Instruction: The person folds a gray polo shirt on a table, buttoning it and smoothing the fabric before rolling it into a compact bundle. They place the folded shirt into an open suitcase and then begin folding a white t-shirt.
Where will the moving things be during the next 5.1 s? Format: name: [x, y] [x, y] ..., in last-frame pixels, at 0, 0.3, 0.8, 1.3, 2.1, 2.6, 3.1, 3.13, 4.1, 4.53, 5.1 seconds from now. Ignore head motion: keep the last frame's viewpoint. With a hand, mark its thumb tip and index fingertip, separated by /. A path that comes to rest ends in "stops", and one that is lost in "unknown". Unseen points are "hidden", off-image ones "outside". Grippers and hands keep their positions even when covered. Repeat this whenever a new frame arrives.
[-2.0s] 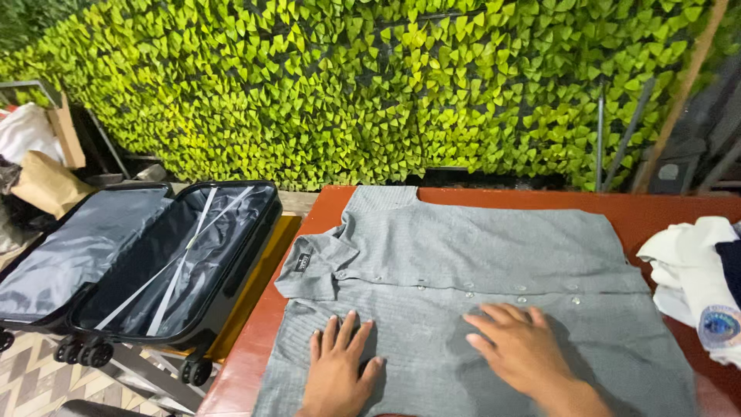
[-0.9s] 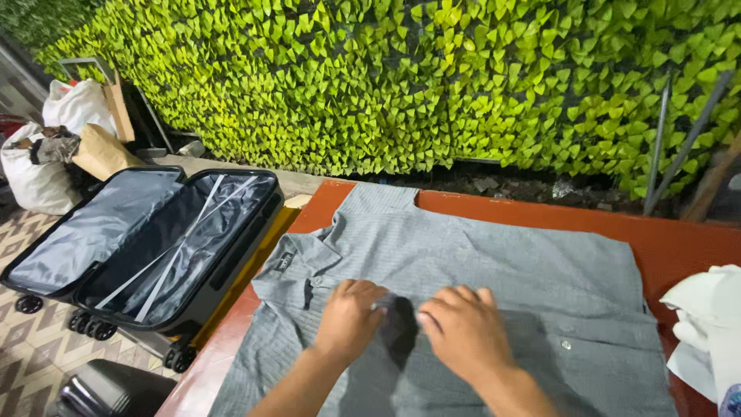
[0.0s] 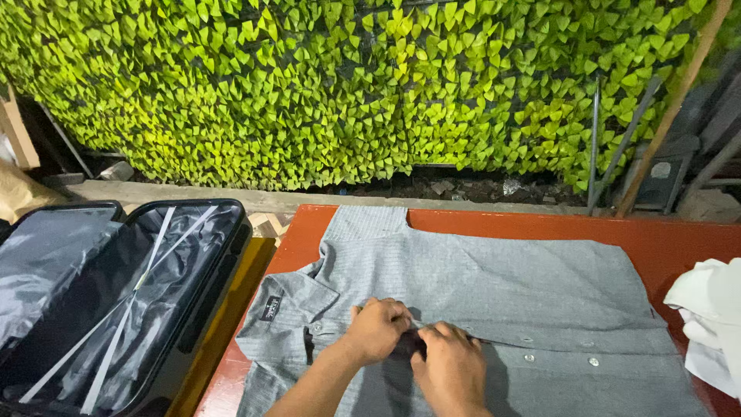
left hand: [406, 324]/[408, 326] [408, 336]/[410, 333] [403, 339]/[410, 334] [403, 341]/[408, 333] [406, 350]/[404, 345] [398, 350]/[401, 345] [401, 347]/[407, 342] [402, 348]/[407, 342] [399, 344]/[403, 339] [403, 352]/[403, 343] [416, 360]/[410, 341]
right hand: [417, 357]/[421, 331] [419, 346]/[422, 332] [417, 349]/[422, 336] [417, 346]/[421, 328] [421, 345]/[420, 341] [416, 353]/[416, 336] [421, 355]/[419, 341] [420, 355]/[419, 341] [421, 353]/[415, 329] [415, 349]/[416, 339] [420, 334]/[420, 333]

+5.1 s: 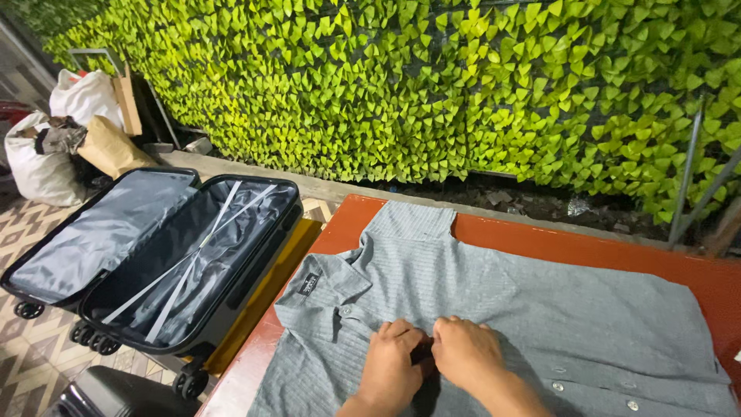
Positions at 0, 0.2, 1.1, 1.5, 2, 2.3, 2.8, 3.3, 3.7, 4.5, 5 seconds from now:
gray button-up polo shirt: [498, 338] [496, 339] [494, 341] [492, 343] [491, 342] [492, 343] [491, 344] [492, 343] [491, 344] [492, 345] [485, 349]
left hand: [432, 364]/[428, 345] [432, 351]/[430, 341] [421, 356]/[422, 350] [419, 356]/[415, 353] [417, 349]/[426, 338] [418, 348]/[425, 341] [420, 346]/[423, 335] [422, 346]/[425, 340] [425, 350]/[432, 338] [429, 350]/[428, 344] [411, 356]/[397, 314]
right hand: [440, 340]/[441, 340] [441, 336]/[438, 334] [441, 352]/[439, 341] [439, 351]/[436, 338] [438, 353]/[439, 339] [441, 352]/[439, 340] [439, 351]/[439, 330] [438, 347]/[441, 334] [435, 349]/[441, 343] [448, 378]/[444, 358] [476, 383]/[472, 333]

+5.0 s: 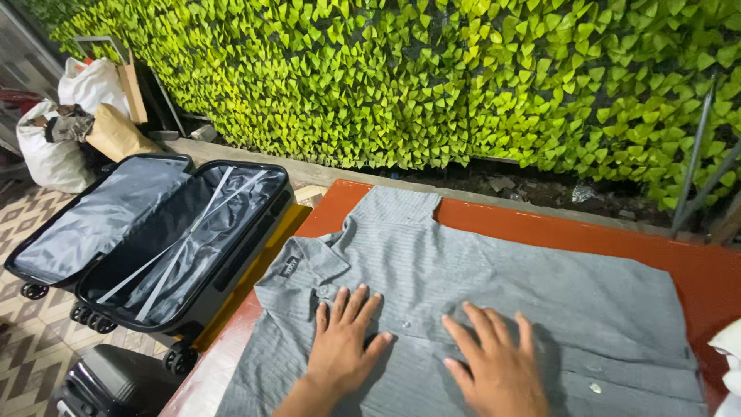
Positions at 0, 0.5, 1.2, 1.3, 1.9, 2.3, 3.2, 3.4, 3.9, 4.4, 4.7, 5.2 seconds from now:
gray button-up polo shirt: [465, 327] [465, 327] [465, 327] [454, 331] [467, 337] [456, 322] [448, 324] stops
left hand: [386, 335]/[374, 294] [406, 387]/[392, 330] [454, 337]/[466, 327] [454, 327]/[463, 324] [450, 330]/[452, 327] [453, 332]/[453, 326] [456, 338]/[460, 333] [455, 341]/[463, 333] [461, 349]/[462, 336] [461, 349]/[465, 338] [458, 341]/[461, 342] [456, 340]/[459, 340]
right hand: [447, 362]/[446, 314] [479, 391]/[481, 340] [474, 371]/[477, 358] [470, 367]/[475, 358] [464, 354]/[466, 343] [464, 346]/[466, 337] [463, 346]/[473, 343] [462, 347]/[473, 342] [468, 346]/[476, 345] [470, 352]/[487, 341] [470, 355]/[476, 347] [472, 359]/[475, 335]

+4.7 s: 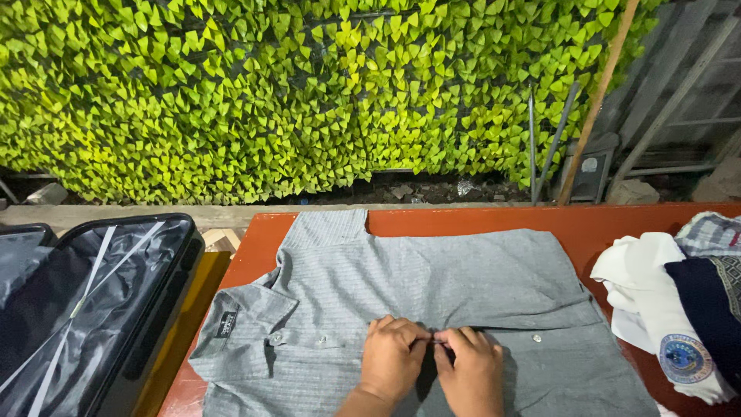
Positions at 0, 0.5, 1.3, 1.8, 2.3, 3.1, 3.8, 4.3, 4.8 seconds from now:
left hand: [423, 338]/[426, 338] [422, 338]/[425, 337] [439, 360]/[438, 325] [469, 316]/[470, 312] [464, 327]/[462, 323] [456, 326]/[456, 320] [461, 335]/[464, 326] [462, 339]/[467, 334] [462, 338]/[464, 337]
right hand: [436, 347]/[439, 338] [439, 351]/[436, 328] [503, 399]/[499, 351] [526, 333]/[521, 306] [549, 304]/[546, 299] [478, 336]/[477, 323] [478, 337]/[479, 328] [486, 355]/[480, 330] [485, 351]/[481, 336]

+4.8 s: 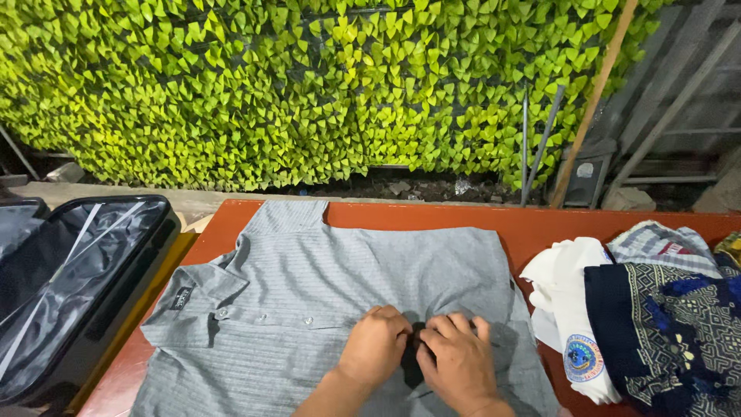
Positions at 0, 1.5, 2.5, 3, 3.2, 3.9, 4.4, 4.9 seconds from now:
left hand: [404, 334]/[406, 333] [454, 351]/[455, 326] [460, 311]/[455, 312] [457, 321]/[457, 315] [453, 320]/[457, 314] [469, 326]/[479, 304] [464, 321]/[478, 305] [465, 323]/[463, 305]
right hand: [421, 348]/[421, 333] [506, 351]/[507, 329] [478, 340]/[482, 335] [471, 339]/[476, 326] [474, 340]/[472, 326] [479, 334]/[480, 327] [477, 338]/[482, 301] [470, 334]/[477, 314]

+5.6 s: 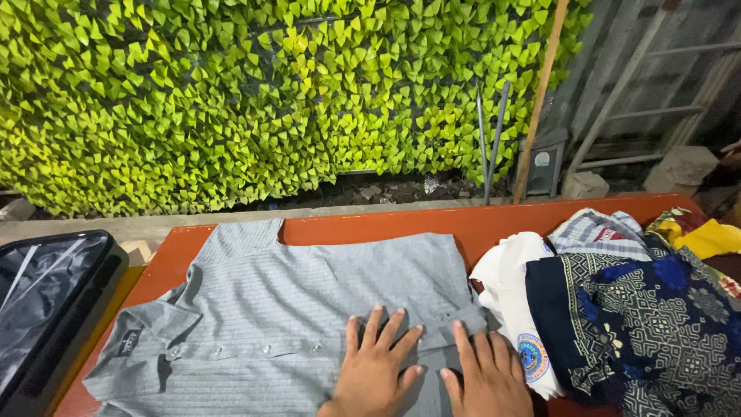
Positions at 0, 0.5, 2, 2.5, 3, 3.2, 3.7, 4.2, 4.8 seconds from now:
gray button-up polo shirt: [306, 336] [303, 342] [348, 343] [352, 345] [319, 354] [312, 388] [295, 397] [302, 387] [318, 222]
left hand: [420, 373]/[417, 328] [408, 395]/[396, 333] [172, 300]/[164, 293] [184, 302]/[182, 303] [142, 340]/[148, 346] [138, 380]/[129, 393] [186, 382]/[164, 368] [191, 300]/[196, 305] [144, 233]/[175, 237]
right hand: [445, 376]/[456, 324] [466, 325]/[476, 302] [267, 384]/[276, 338] [299, 388]/[313, 344] [347, 381]/[354, 340] [350, 407]/[364, 396] [407, 391]/[408, 361] [419, 333]/[420, 309] [431, 276]/[412, 260]

